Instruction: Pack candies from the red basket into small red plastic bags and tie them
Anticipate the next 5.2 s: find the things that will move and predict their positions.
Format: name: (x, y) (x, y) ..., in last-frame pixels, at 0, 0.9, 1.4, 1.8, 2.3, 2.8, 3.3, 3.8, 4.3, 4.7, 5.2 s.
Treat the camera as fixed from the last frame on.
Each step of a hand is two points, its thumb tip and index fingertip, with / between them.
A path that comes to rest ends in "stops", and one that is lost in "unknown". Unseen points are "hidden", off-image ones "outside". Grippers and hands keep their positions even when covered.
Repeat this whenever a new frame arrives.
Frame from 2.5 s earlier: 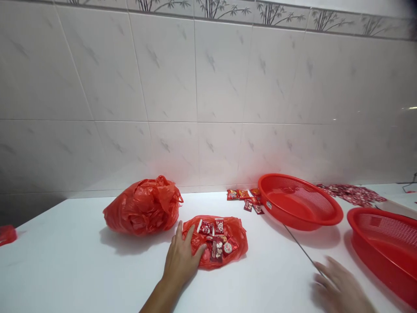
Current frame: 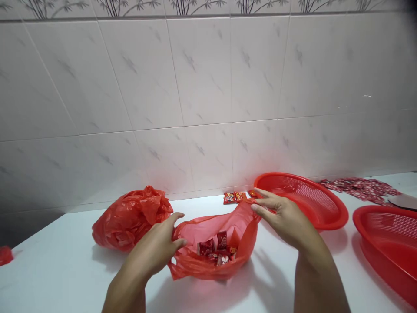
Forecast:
small red plastic bag with candies: (214, 246) (222, 225) (224, 275) (218, 284) (225, 261) (219, 281) (212, 273) (215, 264) (213, 261) (214, 258) (224, 271)
left hand: (184, 237)/(183, 216) (181, 201)/(174, 197) (207, 220)/(211, 221) (217, 231)/(220, 215) (212, 225)/(211, 230) (218, 250)/(223, 210) (214, 233)/(226, 225) (207, 221)/(210, 231) (195, 221)/(197, 230) (175, 237)/(177, 238) (213, 211)/(214, 218)
right hand: (253, 206)/(246, 205) (239, 194)/(252, 167) (206, 259)/(201, 215) (209, 233)/(225, 249) (222, 207)/(213, 220) (215, 252)/(219, 251) (219, 227)/(210, 237) (226, 222)/(211, 229) (215, 223)/(207, 218) (248, 233)/(250, 241) (209, 235)/(214, 248)

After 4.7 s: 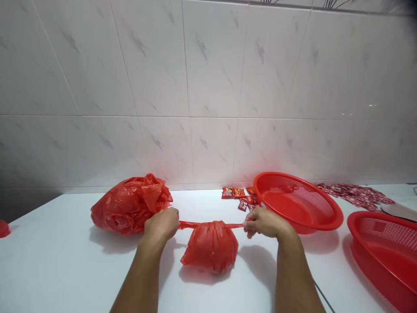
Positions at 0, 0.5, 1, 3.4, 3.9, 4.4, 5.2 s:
small red plastic bag with candies: (210, 247) (222, 257) (236, 254) hidden hidden hidden hidden
small red plastic bag: hidden hidden hidden hidden (158, 205) (160, 211) (199, 218)
red sack stuffed with plastic bags: (131, 204) (131, 204) (131, 204) (131, 204) (138, 204) (146, 195) (146, 198)
left hand: (173, 224)/(176, 225) (216, 201)/(216, 208) (253, 241)/(240, 211) unknown
right hand: (246, 226)/(247, 233) (210, 223)/(214, 236) (230, 197)/(231, 217) (228, 215)/(230, 223) (233, 211)/(234, 219) (223, 215)/(224, 215) (226, 211)/(226, 212)

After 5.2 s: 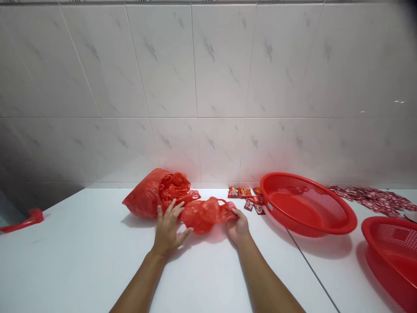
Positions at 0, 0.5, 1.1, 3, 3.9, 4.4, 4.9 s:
small red plastic bag: (205, 214) (211, 224) (218, 237) (208, 229) (222, 247) (220, 252) (218, 247)
left hand: (190, 225)/(185, 207) (198, 228)/(197, 220) (201, 220)/(207, 225) (223, 266)/(224, 255) (212, 263)/(219, 239) (202, 248)/(207, 251) (204, 243)/(211, 240)

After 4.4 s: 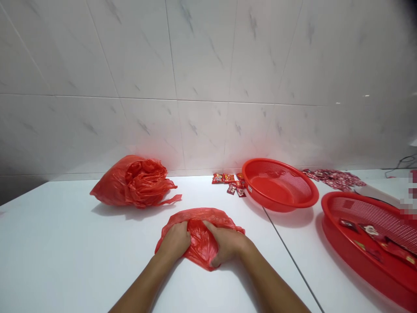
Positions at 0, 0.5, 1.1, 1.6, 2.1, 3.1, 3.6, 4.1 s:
small red plastic bag: (201, 235) (199, 231) (205, 225) (207, 227) (212, 226) (210, 228) (206, 224) (203, 254)
left hand: (183, 233)/(188, 236) (185, 229)/(193, 225) (201, 232)/(212, 226) (205, 228)/(207, 219) (207, 233)/(216, 229) (204, 239)/(209, 221) (204, 242)/(200, 209) (187, 283)/(204, 236)
right hand: (215, 268)/(204, 219) (206, 234)/(200, 222) (209, 261)/(209, 217) (209, 220)/(211, 217) unknown

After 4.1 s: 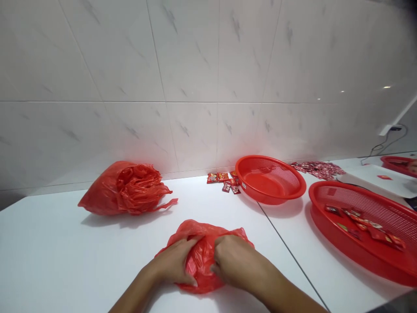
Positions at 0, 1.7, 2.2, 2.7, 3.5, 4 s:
small red plastic bag: (203, 254) (216, 232) (215, 237) (216, 246) (202, 255) (202, 237)
red perforated plastic basket: (366, 228) hidden hidden hidden (209, 194) (210, 184)
bunch of wrapped candies: (364, 227) hidden hidden hidden (196, 204) (205, 199)
left hand: (189, 284)/(202, 237) (200, 253)/(202, 218) (199, 258)/(201, 220) (190, 271)/(199, 222) (181, 267)/(192, 222) (187, 240)/(183, 218)

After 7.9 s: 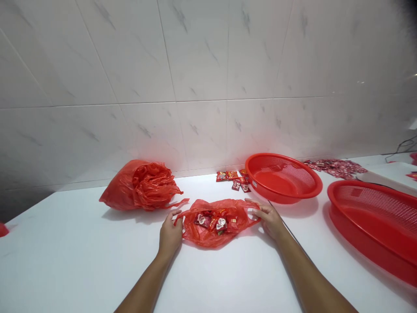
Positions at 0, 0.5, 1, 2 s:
small red plastic bag: (215, 223) (216, 223) (218, 204) (236, 232)
right hand: (252, 210)/(255, 219) (265, 207)/(258, 207) (245, 163)/(243, 154) (217, 194)/(231, 203)

